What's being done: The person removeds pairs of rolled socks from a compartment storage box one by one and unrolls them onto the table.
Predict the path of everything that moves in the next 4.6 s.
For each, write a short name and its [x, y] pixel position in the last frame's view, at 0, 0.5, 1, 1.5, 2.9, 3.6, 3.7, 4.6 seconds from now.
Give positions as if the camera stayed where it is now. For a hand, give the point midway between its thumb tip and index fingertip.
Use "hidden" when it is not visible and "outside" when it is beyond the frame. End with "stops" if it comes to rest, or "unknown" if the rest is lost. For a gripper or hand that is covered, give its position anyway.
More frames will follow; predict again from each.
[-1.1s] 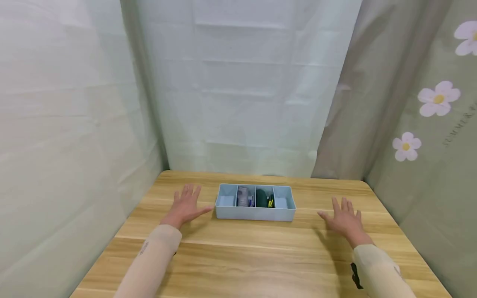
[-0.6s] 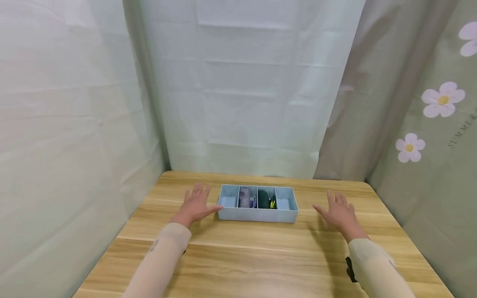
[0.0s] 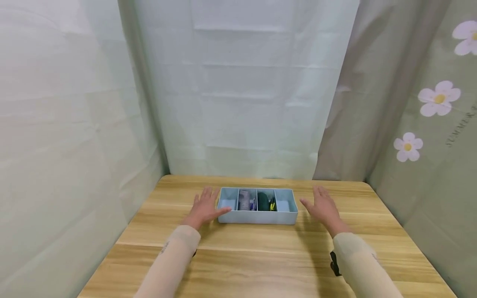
right hand: [301, 193] [288, 191] [275, 193] [264, 196] [260, 193] [257, 195] [257, 195] [258, 200]

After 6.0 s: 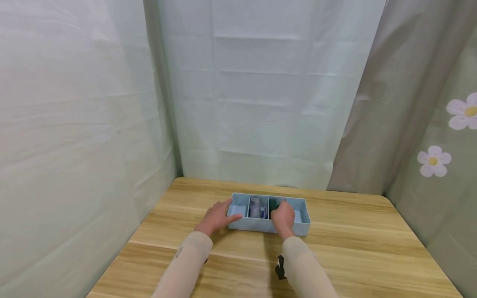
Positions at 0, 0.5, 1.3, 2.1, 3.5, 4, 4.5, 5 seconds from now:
dark green socks with yellow tag: [274, 205] [275, 203] [278, 199] [280, 199] [275, 219] [278, 223] [284, 230] [289, 241]
left hand: [229, 208] [228, 207] [239, 201] [266, 202] [263, 211] [266, 213] [270, 225] [276, 236]
right hand: [270, 213] [274, 202] [278, 193] [281, 194] [278, 200] [276, 216] [283, 219] [288, 234]

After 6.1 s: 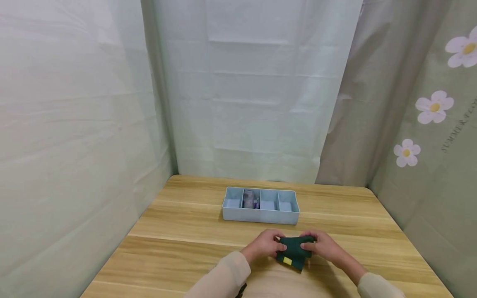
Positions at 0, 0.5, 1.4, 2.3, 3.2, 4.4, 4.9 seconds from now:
left hand: [279, 246] [279, 247] [275, 244] [276, 253] [278, 255] [281, 259] [285, 260]
right hand: [292, 243] [287, 246] [289, 247] [289, 245] [290, 242] [293, 241] [301, 236]

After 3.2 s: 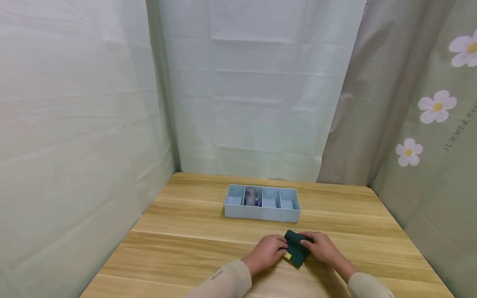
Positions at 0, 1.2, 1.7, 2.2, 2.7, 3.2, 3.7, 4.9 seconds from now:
dark green socks with yellow tag: [297, 248] [299, 248] [304, 248] [304, 248] [305, 247] [306, 246] [307, 245] [309, 242]
left hand: [279, 252] [282, 256] [286, 257] stops
right hand: [291, 240] [294, 238] [302, 233] [301, 234] [302, 233] [304, 230] [306, 229] [307, 221]

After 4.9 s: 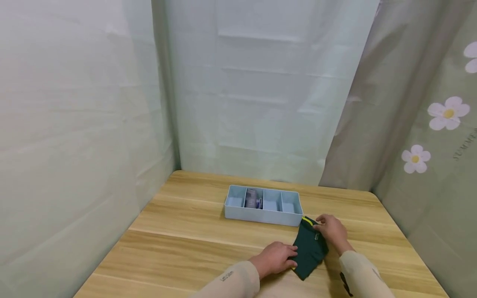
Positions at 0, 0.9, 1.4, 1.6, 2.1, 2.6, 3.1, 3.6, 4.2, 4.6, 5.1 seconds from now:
left hand: [290, 262] [290, 262] [290, 262] [289, 262] [289, 263] [300, 265] [297, 268] [293, 267] [297, 264] [294, 262] [281, 256]
right hand: [309, 225] [311, 225] [310, 226] [313, 222] [314, 215] [306, 222] [306, 223] [308, 222] [304, 226] [310, 230] [315, 236]

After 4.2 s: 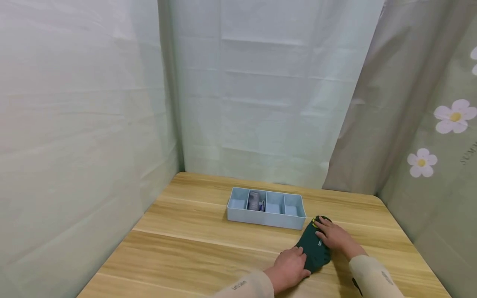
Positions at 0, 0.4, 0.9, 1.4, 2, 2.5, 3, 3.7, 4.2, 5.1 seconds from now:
left hand: [300, 267] [296, 265] [284, 260] [274, 252] [274, 246] [276, 250] [277, 246] [279, 247] [286, 254] [294, 254]
right hand: [307, 229] [313, 233] [319, 239] [324, 246] [321, 241] [317, 247] [322, 251] [327, 258] [314, 252] [314, 260]

